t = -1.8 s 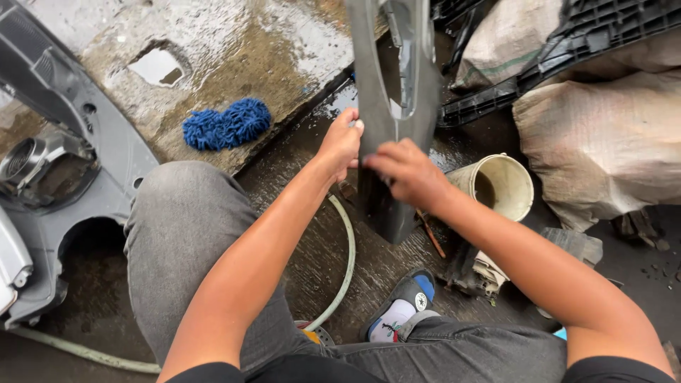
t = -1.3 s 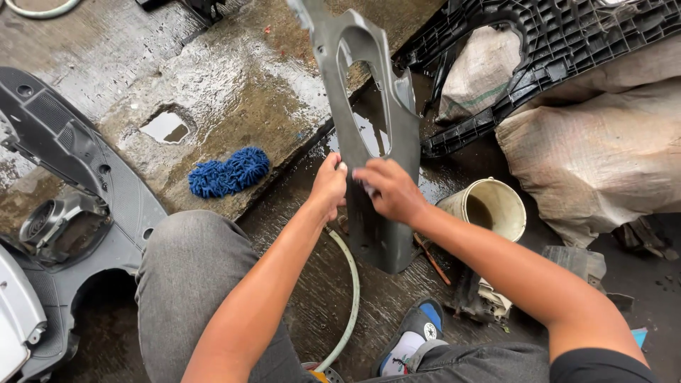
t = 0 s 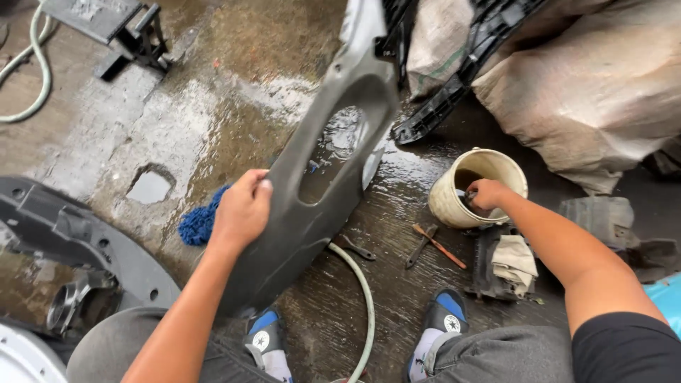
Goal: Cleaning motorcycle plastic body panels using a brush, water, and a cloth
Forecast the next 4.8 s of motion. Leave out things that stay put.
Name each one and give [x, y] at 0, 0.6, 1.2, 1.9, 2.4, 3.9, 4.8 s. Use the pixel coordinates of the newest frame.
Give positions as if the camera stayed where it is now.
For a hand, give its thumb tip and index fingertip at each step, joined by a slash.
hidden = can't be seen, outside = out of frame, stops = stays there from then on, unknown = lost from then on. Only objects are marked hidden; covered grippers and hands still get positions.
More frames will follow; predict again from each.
long gray plastic body panel with oval opening: [319, 181] [340, 161] [338, 165] [321, 169] [335, 146] [331, 153] [320, 161]
small purplish-gray cloth: [468, 197] [481, 191] [314, 170] [325, 147] [309, 177] [313, 174] [326, 191]
left hand: [265, 187]/[271, 177] [309, 217]/[279, 189] [316, 207]/[278, 192] [308, 204]/[272, 197] [310, 206]/[272, 198] [292, 192]/[274, 192] [298, 205]/[265, 192]
right hand: [469, 205]/[465, 193] [478, 187]/[466, 183] [317, 181]/[300, 163] [326, 147]/[314, 137] [304, 177]/[296, 166] [305, 177]/[297, 163] [334, 188]/[319, 181]

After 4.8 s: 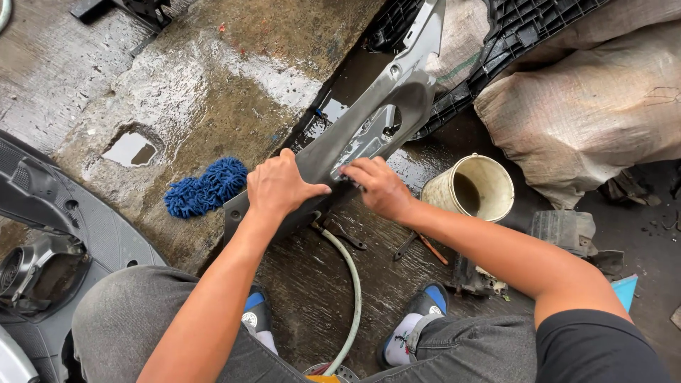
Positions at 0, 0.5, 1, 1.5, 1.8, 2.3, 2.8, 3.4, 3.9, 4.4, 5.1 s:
long gray plastic body panel with oval opening: [351, 147] [349, 145] [352, 151] [355, 151] [352, 148] [349, 144] [346, 144] [344, 139] [348, 146] [349, 158] [330, 167]
small purplish-gray cloth: [349, 178] [345, 179] [386, 144] [407, 124] [410, 102] [382, 99] [409, 109] [387, 131] [433, 84] [422, 103] [413, 121]
left hand: [325, 189]/[289, 171] [329, 189]/[288, 173] [328, 193]/[290, 176] [326, 194]/[288, 179] [329, 194]/[289, 180] [331, 191]/[287, 177] [329, 185]/[284, 174] [331, 182]/[282, 173] [326, 194]/[278, 180] [319, 190]/[276, 170] [322, 154]/[348, 118]
right hand: [357, 176]/[344, 167] [351, 180]/[338, 173] [397, 152]/[380, 141] [417, 126]/[401, 120] [412, 104]/[410, 93] [374, 94]/[375, 91] [403, 108]/[403, 100] [371, 133]/[380, 116] [428, 78]/[433, 61] [411, 108]/[419, 83] [404, 119]/[410, 100]

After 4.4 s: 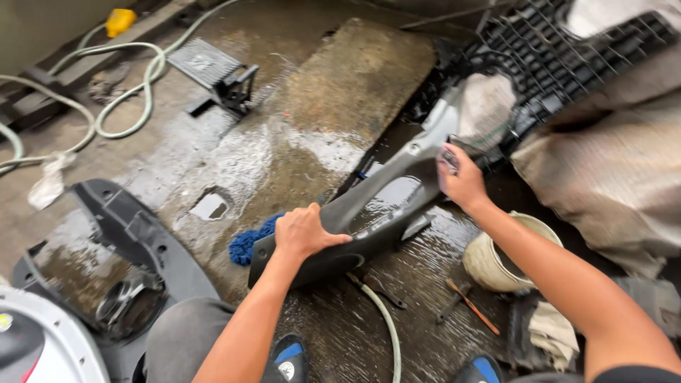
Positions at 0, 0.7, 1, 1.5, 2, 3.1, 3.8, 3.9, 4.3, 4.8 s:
long gray plastic body panel with oval opening: [378, 213] [360, 220] [363, 214] [359, 226] [359, 225] [367, 233] [369, 242] [371, 244] [366, 253] [369, 245]
small purplish-gray cloth: [448, 164] [434, 180] [428, 205] [421, 206] [405, 189] hidden [511, 228] [498, 201] [373, 217] [414, 187]
left hand: [350, 240]/[314, 222] [353, 209]/[376, 178] [349, 202]/[371, 170] [348, 211]/[364, 176] [349, 211]/[365, 177] [371, 220]/[378, 190] [372, 232]/[355, 215] [373, 233]/[356, 216] [368, 235]/[354, 224] [370, 238]/[356, 225]
right hand: [437, 169]/[444, 147] [425, 179]/[430, 162] [424, 203]/[418, 191] [415, 201]/[410, 195] [408, 185]/[398, 179] [477, 273]/[480, 260] [508, 243]/[496, 232] [495, 215]/[478, 198] [382, 218]/[364, 206] [419, 191]/[403, 179]

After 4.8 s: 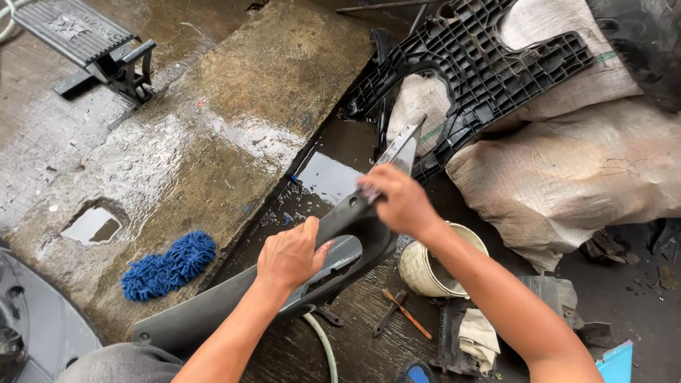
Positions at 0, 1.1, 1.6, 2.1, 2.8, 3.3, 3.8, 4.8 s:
long gray plastic body panel with oval opening: [325, 255] [344, 259] [344, 256] [339, 251] [327, 257] [325, 252] [334, 252] [322, 257]
small purplish-gray cloth: [370, 191] [407, 155] [425, 137] [419, 162] [365, 201] [360, 215] [406, 133] [352, 279]
left hand: [325, 248]/[309, 234] [341, 249]/[320, 241] [336, 250]/[318, 240] [334, 244]/[314, 231] [330, 245]/[312, 230] [331, 248]/[314, 231] [335, 245]/[316, 231] [334, 241]/[323, 221]
right hand: [374, 195]/[358, 184] [398, 159]/[396, 152] [430, 126]/[422, 124] [414, 153]/[411, 140] [368, 208]/[356, 191] [357, 215]/[351, 204] [396, 128]/[395, 125] [359, 278]/[342, 269]

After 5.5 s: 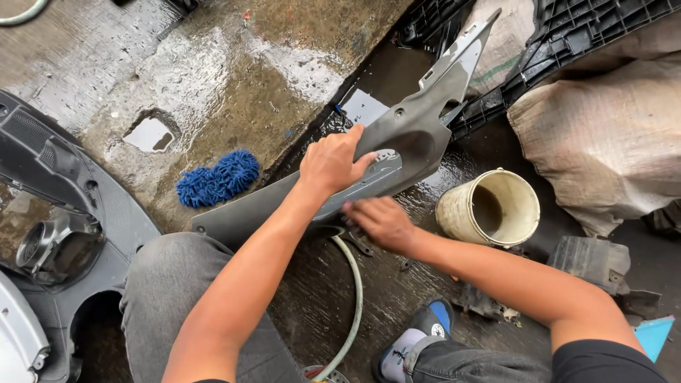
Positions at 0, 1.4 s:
long gray plastic body panel with oval opening: [362, 176] [344, 143]
small purplish-gray cloth: [351, 216] [420, 157]
left hand: [370, 157]/[358, 132] [376, 178]/[370, 153]
right hand: [350, 217]/[347, 209] [407, 157]/[404, 141]

